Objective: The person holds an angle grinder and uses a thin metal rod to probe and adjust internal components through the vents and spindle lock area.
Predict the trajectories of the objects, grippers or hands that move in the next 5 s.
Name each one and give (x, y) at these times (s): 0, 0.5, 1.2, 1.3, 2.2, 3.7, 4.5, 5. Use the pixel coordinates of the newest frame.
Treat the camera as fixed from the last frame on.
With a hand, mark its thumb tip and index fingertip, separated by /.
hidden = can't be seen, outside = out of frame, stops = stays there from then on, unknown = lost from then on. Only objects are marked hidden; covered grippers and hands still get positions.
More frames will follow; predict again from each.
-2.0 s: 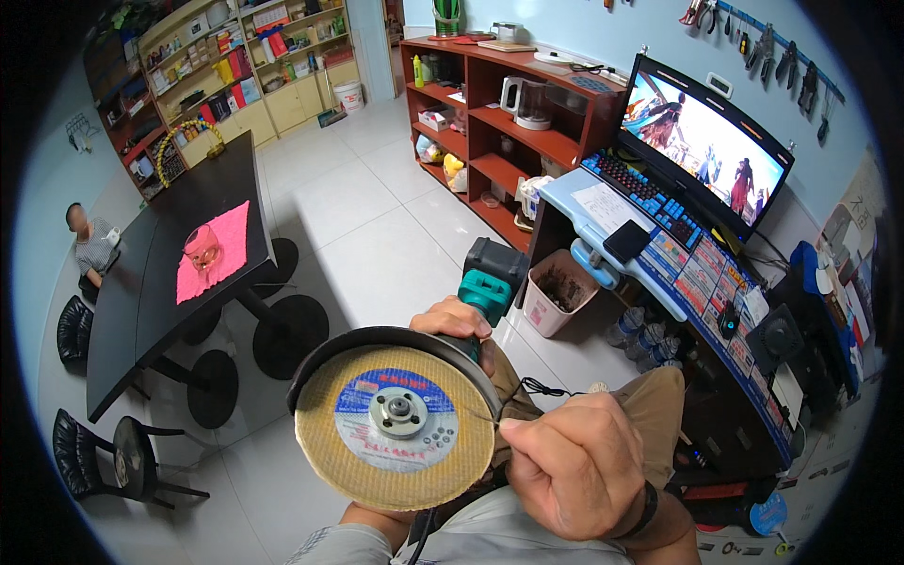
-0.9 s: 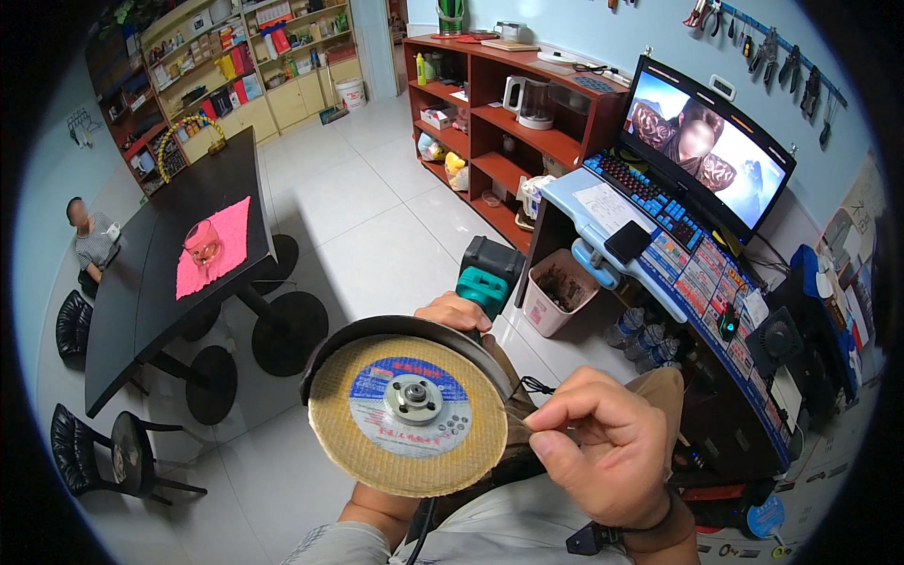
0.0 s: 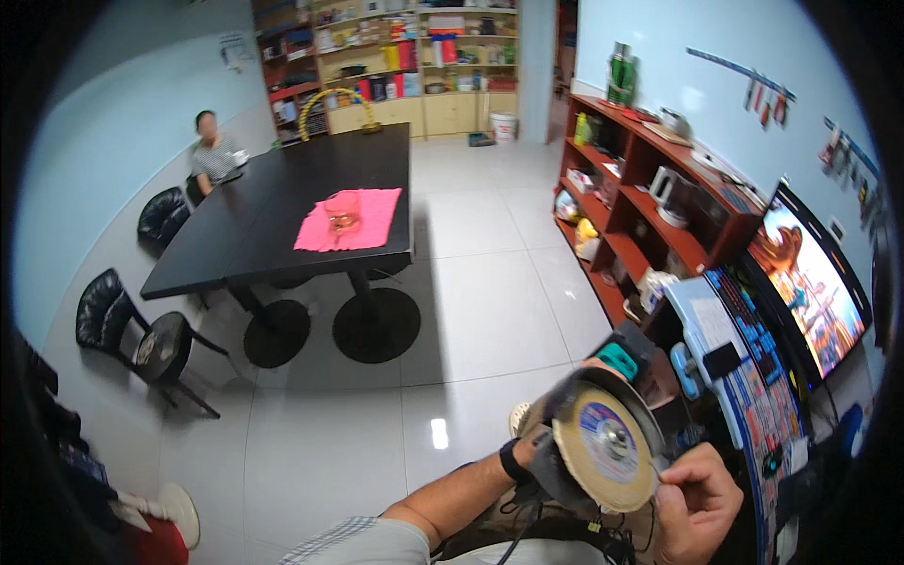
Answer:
teal cordless angle grinder with yellow disc: (600, 431) (622, 421) (549, 404) (548, 405) (544, 412) (528, 426) (517, 430) (526, 426)
thin metal rod: (657, 472) (663, 465) (622, 468) (624, 470) (628, 468) (636, 484) (620, 497) (611, 493)
left hand: (608, 421)/(613, 380) (617, 421)/(625, 374) (602, 406)/(593, 382) (605, 404)/(596, 381) (607, 413)/(606, 388) (610, 411)/(600, 397) stops
right hand: (668, 488)/(670, 482) (671, 477)/(671, 472) (631, 484)/(634, 472) (634, 484)/(637, 471) (644, 488)/(649, 473) (646, 503)/(659, 491) (636, 510)/(649, 499) (622, 508)/(635, 496)

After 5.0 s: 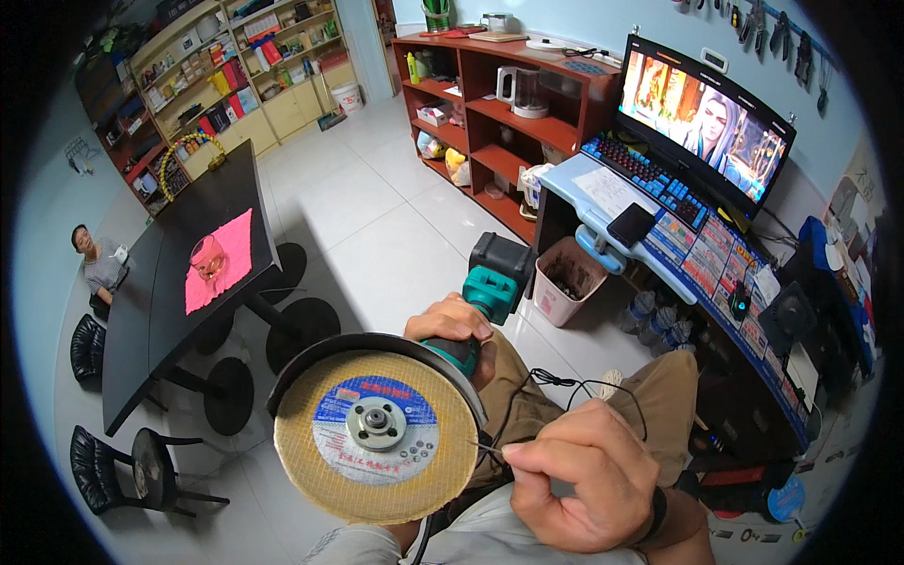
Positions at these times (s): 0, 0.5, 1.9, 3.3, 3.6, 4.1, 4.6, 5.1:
teal cordless angle grinder with yellow disc: (395, 394) (402, 395) (416, 391) (382, 404) (395, 404) (371, 403) (380, 404) (387, 395)
thin metal rod: (487, 448) (479, 440) (507, 433) (467, 448) (478, 450) (458, 447) (478, 454) (480, 449)
right hand: (521, 455)/(513, 447) (527, 443)/(510, 443) (494, 475)/(502, 439) (507, 459)/(504, 441) (498, 472)/(485, 457) (498, 461)/(478, 448) (520, 468)/(502, 451) (514, 473)/(501, 450)

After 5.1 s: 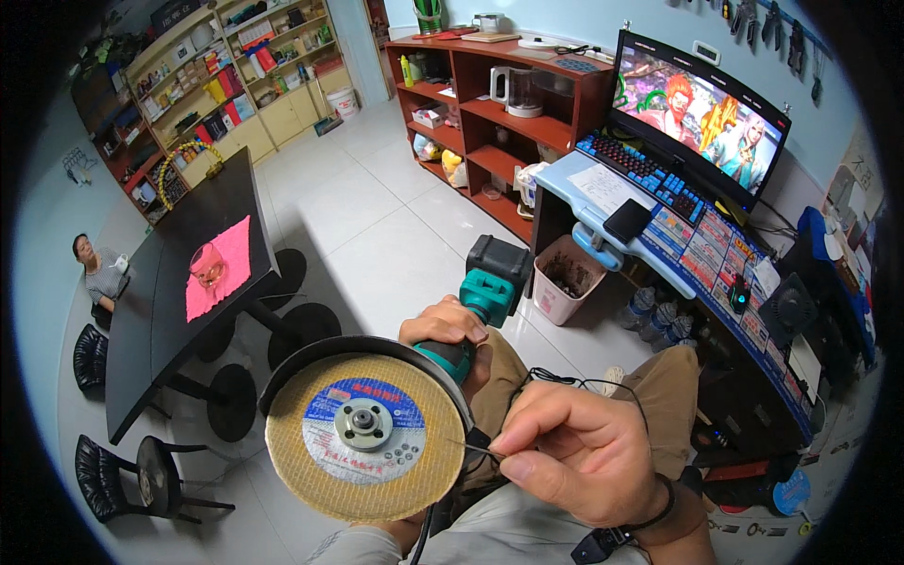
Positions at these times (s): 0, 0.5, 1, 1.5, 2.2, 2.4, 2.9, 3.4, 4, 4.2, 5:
thin metal rod: (475, 448) (466, 450) (466, 440) (465, 434) (471, 440) (481, 449) (463, 458) (478, 455) (477, 443) (466, 440) (495, 449)
right hand: (509, 472)/(496, 449) (500, 462)/(490, 447) (503, 452)/(495, 446) (514, 449)/(504, 451) (515, 446)/(496, 446) (525, 455)/(506, 457) (513, 467)/(498, 465) (526, 462)/(512, 461) (521, 459)/(510, 450) (517, 458)/(506, 453) (515, 463)/(521, 453)

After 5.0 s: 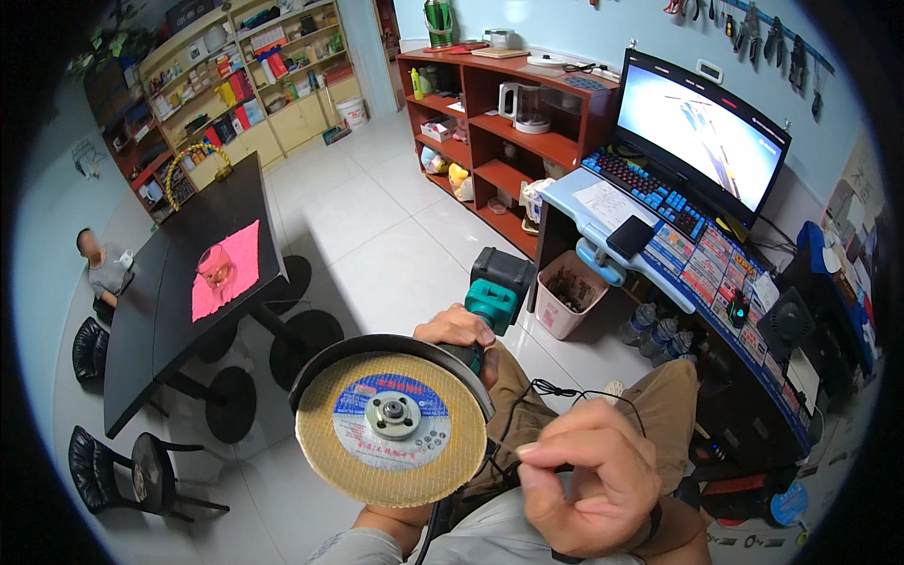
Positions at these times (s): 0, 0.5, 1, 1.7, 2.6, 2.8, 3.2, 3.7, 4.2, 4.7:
teal cordless angle grinder with yellow disc: (408, 390) (422, 382) (387, 384) (404, 377) (412, 374) (415, 372) (394, 381) (389, 375) (379, 379) (399, 382)
thin metal rod: (503, 446) (504, 440) (476, 453) (491, 423) (495, 423) (505, 428) (486, 430) (473, 447) (485, 435) (493, 436)
right hand: (521, 460)/(528, 450) (515, 461)/(511, 451) (512, 482)/(505, 459) (509, 459)/(515, 436) (525, 436)/(510, 424) (528, 449)/(520, 436) (512, 463)/(518, 431) (503, 471)/(504, 441) (524, 444)/(526, 426) (529, 437)/(515, 436)

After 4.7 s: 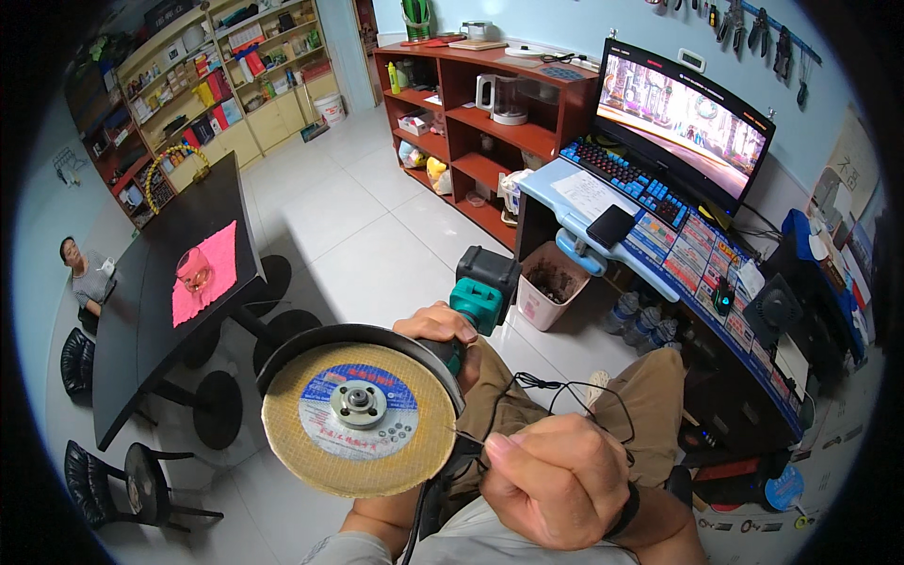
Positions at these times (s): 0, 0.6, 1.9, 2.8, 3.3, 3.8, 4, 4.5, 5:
teal cordless angle grinder with yellow disc: (376, 383) (372, 391) (364, 392) (371, 395) (374, 389) (359, 381) (361, 388) (361, 387) (348, 380)
thin metal rod: (470, 438) (445, 442) (459, 451) (454, 449) (469, 446) (447, 441) (438, 440) (452, 448) hidden
right hand: (509, 437)/(493, 438) (494, 451)/(480, 449) (499, 462)/(497, 455) (496, 467)/(481, 450) (504, 463)/(488, 447) (479, 463)/(464, 447) (475, 462)/(460, 444) (482, 469)/(467, 453) (544, 440)/(532, 425)

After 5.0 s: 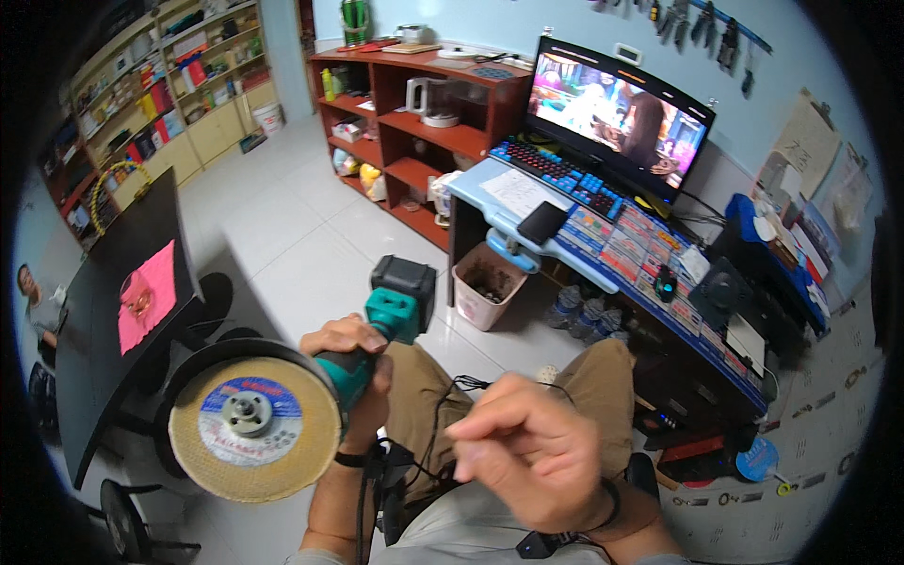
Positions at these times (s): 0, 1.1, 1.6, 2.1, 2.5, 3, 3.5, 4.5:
teal cordless angle grinder with yellow disc: (275, 395) (319, 402) (321, 400) (321, 394) (319, 391) (317, 396) (304, 399) (325, 368)
thin metal rod: hidden (377, 431) (377, 430) (382, 416) (375, 420) (368, 414) (372, 430) (439, 371)
left hand: (394, 356)/(353, 344) (405, 356)/(364, 344) (404, 357)/(365, 345) (403, 351)/(366, 341) (406, 357)/(368, 339) (407, 355)/(365, 340) (401, 362)/(360, 344) (386, 342)/(373, 332)
right hand: (469, 449)/(453, 434) (412, 448)/(413, 445) (404, 448)/(413, 443) (408, 436)/(420, 418) (413, 444)/(407, 420) (400, 449)/(401, 430) (395, 466)/(399, 445) (467, 394)/(463, 375)

